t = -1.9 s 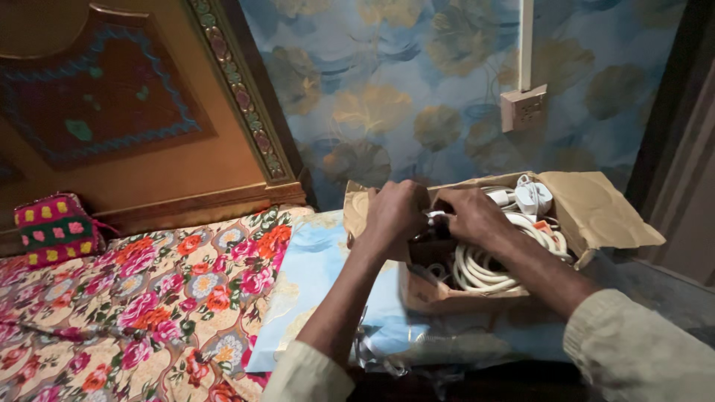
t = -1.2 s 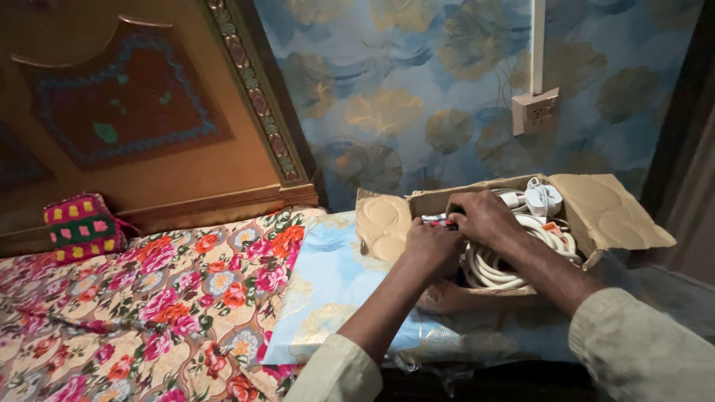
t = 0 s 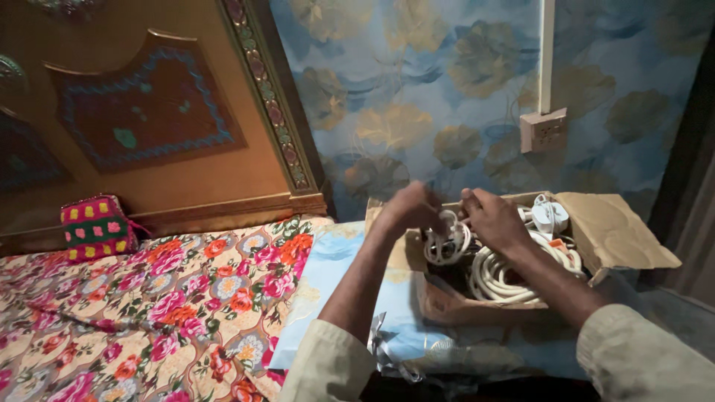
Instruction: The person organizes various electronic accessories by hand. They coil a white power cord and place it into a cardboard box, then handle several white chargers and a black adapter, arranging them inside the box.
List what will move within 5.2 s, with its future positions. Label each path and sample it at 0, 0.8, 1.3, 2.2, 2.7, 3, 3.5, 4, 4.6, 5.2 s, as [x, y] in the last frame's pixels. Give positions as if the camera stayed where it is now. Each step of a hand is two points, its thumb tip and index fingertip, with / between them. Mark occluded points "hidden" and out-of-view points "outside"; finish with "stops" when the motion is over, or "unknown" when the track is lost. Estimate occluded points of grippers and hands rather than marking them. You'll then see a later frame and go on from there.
thin white coiled cable: [447, 238] [454, 199] [456, 202] [454, 206] [443, 211] [441, 207] [437, 207] [445, 204] stops
left hand: [443, 229]/[436, 220] [442, 197]/[428, 182] [449, 200]/[440, 193] [457, 200]/[450, 200] [440, 198]/[431, 190] [435, 200]/[428, 194] [433, 195]/[432, 191] [434, 197]/[432, 192] [439, 200]/[434, 193] [440, 206]/[443, 199]
right hand: [464, 191]/[467, 208] [466, 193]/[465, 196] [465, 199]/[460, 198] [461, 208]/[454, 202] [452, 229]/[445, 196] [456, 217]/[445, 199] [454, 215]/[449, 198] [456, 208]/[452, 192] [457, 210]/[451, 200] [459, 211]/[451, 204]

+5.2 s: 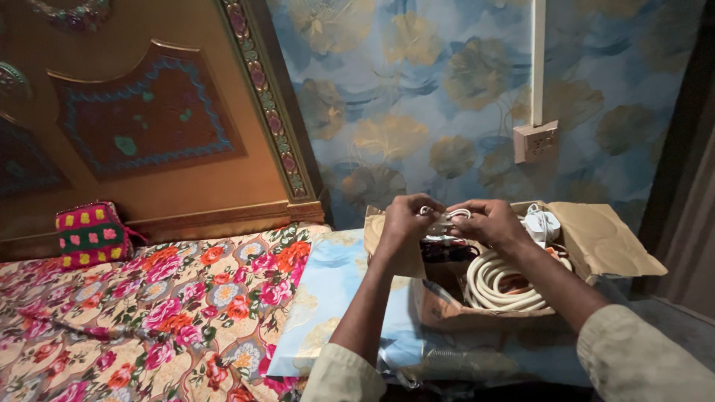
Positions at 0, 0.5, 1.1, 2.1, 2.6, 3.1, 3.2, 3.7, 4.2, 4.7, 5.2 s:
left hand: [437, 214]/[440, 206] [436, 216]/[442, 206] [450, 226]/[449, 211] [450, 227]/[440, 213] [441, 219]/[439, 213] [448, 222]/[447, 213] [449, 219]/[448, 213] [455, 225]/[453, 207] [450, 219]/[450, 209] [443, 222]/[437, 213] [448, 226]/[448, 207]

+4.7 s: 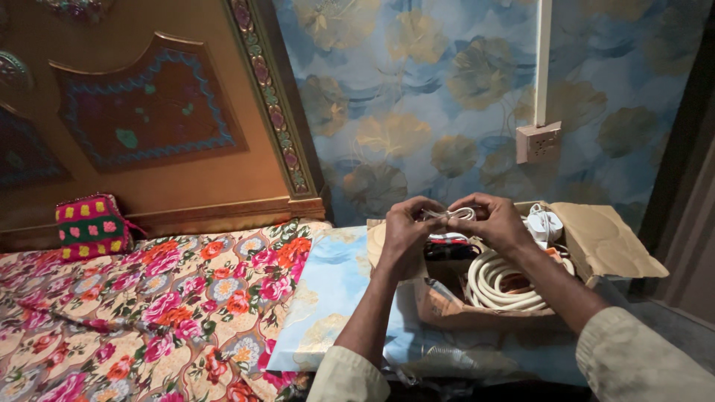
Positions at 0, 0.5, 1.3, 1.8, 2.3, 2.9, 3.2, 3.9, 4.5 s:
left hand: [446, 219]/[440, 211] [451, 224]/[450, 205] [442, 212]/[443, 206] [438, 207]/[440, 207] [438, 208]/[442, 209] [435, 210]/[443, 200] [434, 208]/[441, 199] [439, 207]/[446, 203] [440, 213]/[445, 209]
right hand: [452, 222]/[451, 210] [463, 209]/[460, 206] [455, 216]/[450, 207] [450, 220]/[448, 210] [454, 215]/[448, 211] [461, 206]/[454, 204] [457, 214]/[452, 206] [458, 210]/[450, 206] [459, 207]/[449, 207]

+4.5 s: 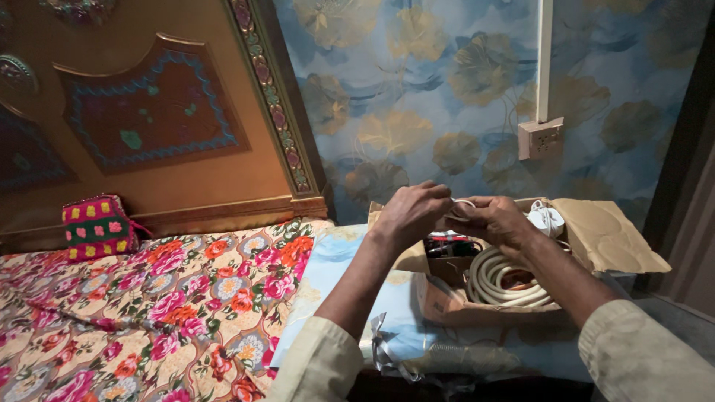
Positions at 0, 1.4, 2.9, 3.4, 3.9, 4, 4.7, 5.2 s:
left hand: [441, 210]/[447, 207] [438, 222]/[451, 204] [448, 217]/[451, 211] [449, 216]/[451, 209] [442, 209]/[445, 201] [441, 209]/[444, 202] [439, 207]/[443, 197] [447, 224]/[439, 218]
right hand: [460, 204]/[450, 205] [459, 208]/[448, 205] [463, 205]/[455, 208] [466, 200]/[461, 202] [456, 207]/[450, 208] [454, 209]/[448, 205] [455, 209]/[451, 208] [450, 224]/[458, 215]

